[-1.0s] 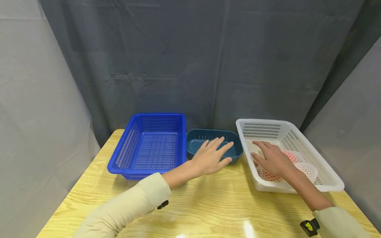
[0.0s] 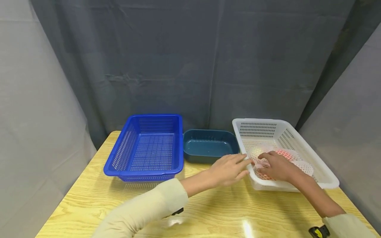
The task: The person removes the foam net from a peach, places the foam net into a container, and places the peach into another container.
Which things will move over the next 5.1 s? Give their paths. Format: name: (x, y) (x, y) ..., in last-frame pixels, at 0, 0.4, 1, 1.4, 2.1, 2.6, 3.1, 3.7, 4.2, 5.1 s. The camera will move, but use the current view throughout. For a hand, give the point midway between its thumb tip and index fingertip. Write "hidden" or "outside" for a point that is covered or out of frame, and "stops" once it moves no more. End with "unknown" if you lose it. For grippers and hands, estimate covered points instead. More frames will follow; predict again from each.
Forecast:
pink and yellow peach: (265, 172) (265, 171) (265, 171) (264, 170) (263, 169) (265, 167) (268, 164) (273, 159) (272, 155) (263, 154)
white foam net: (264, 171) (263, 170) (264, 170) (262, 169) (262, 168) (264, 166) (267, 164) (271, 159) (270, 155) (260, 153)
left hand: (254, 165) (261, 171) (269, 176) (268, 178) (268, 178) (268, 178) (268, 178) (269, 178) (269, 178) (256, 172)
right hand: (261, 163) (264, 168) (264, 171) (262, 171) (259, 170) (262, 168) (267, 167) (272, 161) (270, 157) (260, 154)

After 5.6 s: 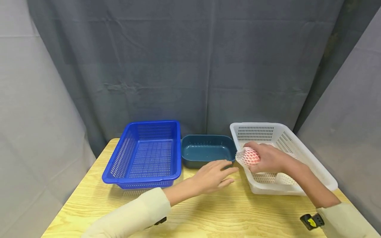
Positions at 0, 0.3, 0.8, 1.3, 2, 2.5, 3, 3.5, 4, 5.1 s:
pink and yellow peach: (252, 157) (247, 157) (240, 159) (232, 165) (223, 172) (219, 178) (214, 182) stops
white foam net: (249, 157) (244, 157) (238, 160) (229, 165) (221, 173) (216, 179) (213, 182) stops
left hand: (240, 173) (233, 172) (224, 172) (219, 173) (214, 177) (211, 179) (208, 180) stops
right hand: (251, 157) (247, 157) (241, 160) (233, 164) (225, 172) (220, 177) (217, 181) (216, 182) (215, 182) (218, 180)

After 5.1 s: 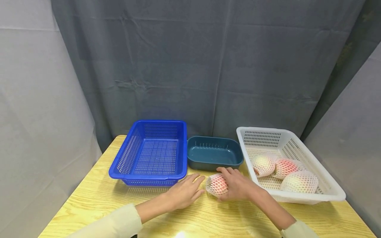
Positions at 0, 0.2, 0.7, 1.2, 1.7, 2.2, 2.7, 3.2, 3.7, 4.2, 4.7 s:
pink and yellow peach: (218, 185) (219, 185) (220, 186) (220, 186) (220, 186) (218, 185) (219, 182) (221, 175) (220, 174) (217, 175) (216, 176)
white foam net: (217, 185) (217, 185) (219, 186) (219, 186) (219, 186) (217, 185) (218, 182) (219, 175) stops
left hand: (209, 182) (208, 182) (204, 183) (203, 184) (206, 183) (211, 179) (213, 174) (213, 167) (214, 170) (217, 173) (218, 174)
right hand: (222, 182) (223, 183) (227, 184) (232, 185) (225, 183) (224, 184) (224, 180) (225, 174) (224, 173) stops

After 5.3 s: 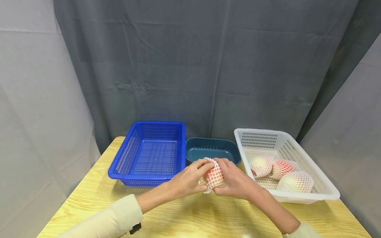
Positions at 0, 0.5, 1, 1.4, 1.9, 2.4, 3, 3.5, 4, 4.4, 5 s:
pink and yellow peach: (213, 175) (210, 170) (208, 168) (205, 165) (199, 162) (191, 159) (183, 156) (179, 154) (175, 153) (174, 152) (170, 151)
white foam net: (214, 175) (215, 170) (216, 166) (217, 160) (215, 155) (212, 154) (212, 153) (209, 153) (208, 153) (208, 155) (207, 157)
left hand: (216, 174) (213, 169) (212, 167) (209, 164) (202, 162) (195, 159) (188, 156) (183, 155) (179, 153) (178, 153) (175, 151)
right hand: (218, 172) (221, 168) (222, 163) (225, 157) (226, 152) (226, 150) (224, 150) (222, 151) (221, 150) (221, 152) (222, 158)

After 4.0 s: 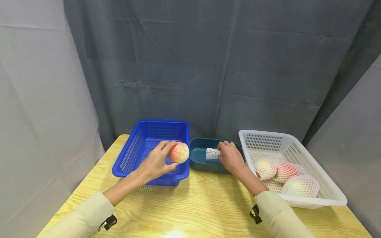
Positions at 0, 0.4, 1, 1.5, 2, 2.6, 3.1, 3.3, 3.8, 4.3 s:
pink and yellow peach: (179, 153) (178, 151) (174, 150) (172, 150) (170, 150) (168, 151) (166, 152) (167, 153) stops
left hand: (183, 153) (182, 152) (179, 151) (177, 150) (175, 150) (173, 151) (172, 152) (172, 152) stops
right hand: (225, 151) (225, 153) (225, 159) (220, 159) (217, 149) (207, 150) (195, 156) (192, 158) (188, 163) (185, 166)

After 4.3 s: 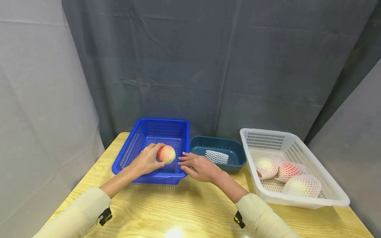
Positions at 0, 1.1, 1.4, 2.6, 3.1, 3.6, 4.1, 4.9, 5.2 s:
pink and yellow peach: (166, 155) (168, 163) stops
left hand: (172, 154) (174, 163) (175, 164) (179, 161) (179, 156) (181, 150) (186, 149) (201, 152) (207, 155)

